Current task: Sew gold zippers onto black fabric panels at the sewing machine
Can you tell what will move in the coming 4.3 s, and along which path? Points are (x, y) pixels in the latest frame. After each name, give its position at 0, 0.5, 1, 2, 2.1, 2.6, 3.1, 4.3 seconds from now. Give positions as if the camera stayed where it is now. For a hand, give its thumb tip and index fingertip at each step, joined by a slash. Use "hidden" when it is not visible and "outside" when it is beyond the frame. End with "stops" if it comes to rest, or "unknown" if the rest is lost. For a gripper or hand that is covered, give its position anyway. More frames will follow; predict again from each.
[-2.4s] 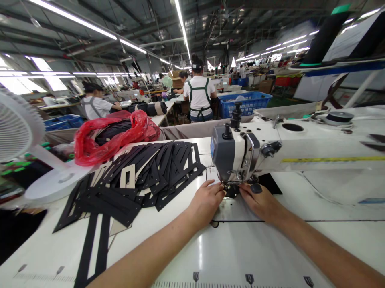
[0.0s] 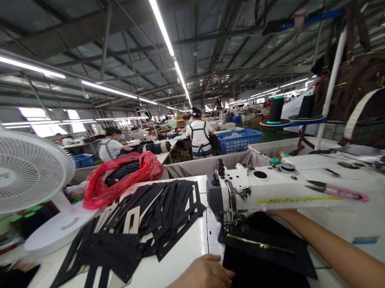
black fabric panel with gold zipper and slotted trim: (265, 254) (279, 268) (266, 270) (267, 280) (267, 282) (262, 276) (262, 265) outside
left hand: outside outside/(287, 287) (225, 248)/(227, 241) (228, 243)/(228, 243) (227, 242)/(228, 243) (227, 238)/(225, 240) (226, 235)/(225, 238) (223, 272)/(224, 256)

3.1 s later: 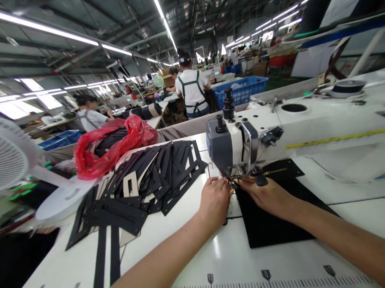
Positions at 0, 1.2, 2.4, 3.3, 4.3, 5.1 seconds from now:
black fabric panel with gold zipper and slotted trim: (274, 210) (256, 235) (284, 232) (283, 230) (278, 233) (279, 235)
left hand: (233, 187)/(232, 190) (231, 220)/(232, 206) (235, 226)/(240, 235) (235, 206)/(235, 205) (234, 203)/(239, 196) (236, 202)/(238, 199)
right hand: (245, 185)/(236, 186) (296, 258)/(267, 235) (271, 191)/(264, 183) (283, 181)/(275, 182) (250, 199)/(236, 189) (248, 198)/(238, 187)

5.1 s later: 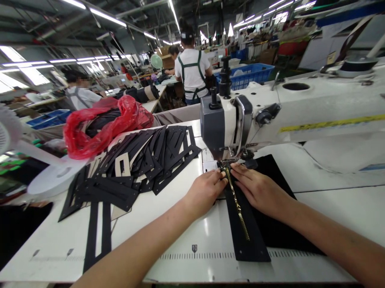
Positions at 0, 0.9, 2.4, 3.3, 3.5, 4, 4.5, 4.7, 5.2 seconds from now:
black fabric panel with gold zipper and slotted trim: (262, 214) (260, 205) (254, 181) (253, 178) (255, 171) (256, 175) (257, 173) (257, 169) (258, 167)
left hand: (225, 185)/(228, 182) (221, 188)/(232, 179) (225, 179)/(227, 179) (226, 184)/(228, 182) (226, 189)/(229, 184) (228, 181)/(220, 178) (227, 188)/(229, 188) (227, 183)/(226, 185) (221, 182)/(227, 177)
right hand: (238, 182)/(228, 172) (238, 188)/(235, 187) (233, 176)/(223, 166) (233, 160)/(233, 165) (235, 182)/(230, 173) (234, 170)/(234, 177) (246, 191)/(231, 183) (244, 188)/(230, 179) (237, 183)/(229, 173)

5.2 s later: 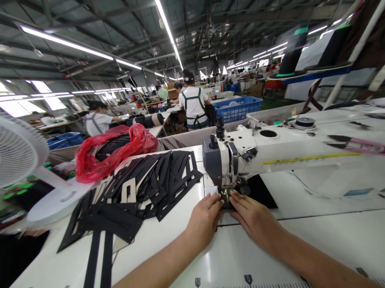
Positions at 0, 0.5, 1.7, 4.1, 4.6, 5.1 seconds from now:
black fabric panel with gold zipper and slotted trim: (254, 192) (254, 190) (252, 187) (260, 211) (269, 213) (263, 223)
left hand: (222, 207)/(227, 202) (225, 206)/(227, 206) (224, 201)/(224, 201) (238, 248)/(248, 240) (275, 257)/(279, 232) (222, 206)/(224, 200)
right hand: (236, 208)/(228, 198) (236, 205)/(229, 198) (235, 197)/(228, 194) unknown

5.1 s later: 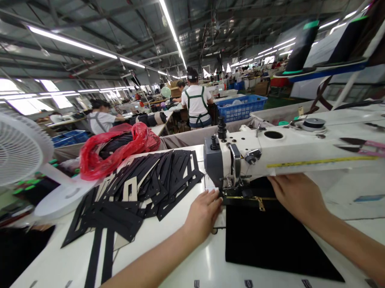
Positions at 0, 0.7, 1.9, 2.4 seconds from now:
black fabric panel with gold zipper and slotted trim: (265, 228) (265, 230) (264, 217) (266, 215)
left hand: (223, 208)/(225, 202) (224, 208)/(227, 204) (223, 197)/(224, 199) (222, 198)/(226, 200)

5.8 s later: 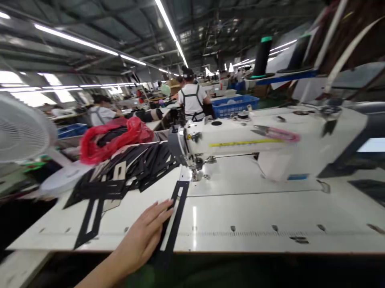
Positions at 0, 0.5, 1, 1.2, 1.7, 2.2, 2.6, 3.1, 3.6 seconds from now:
black slotted rectangular trim piece: (172, 220) (162, 214) (158, 214) (154, 215) (154, 210) stops
black fabric panel with gold zipper: hidden hidden (217, 230) (223, 232) (224, 225) (229, 261) (208, 225) (218, 222) (215, 221)
left hand: (159, 228)/(175, 212) (169, 213)/(174, 194) (165, 215)/(168, 197) (166, 215)/(175, 205) (202, 220)/(201, 223) (177, 249)/(183, 228) (183, 243)/(192, 202) (190, 243)/(199, 190) (191, 243)/(195, 191)

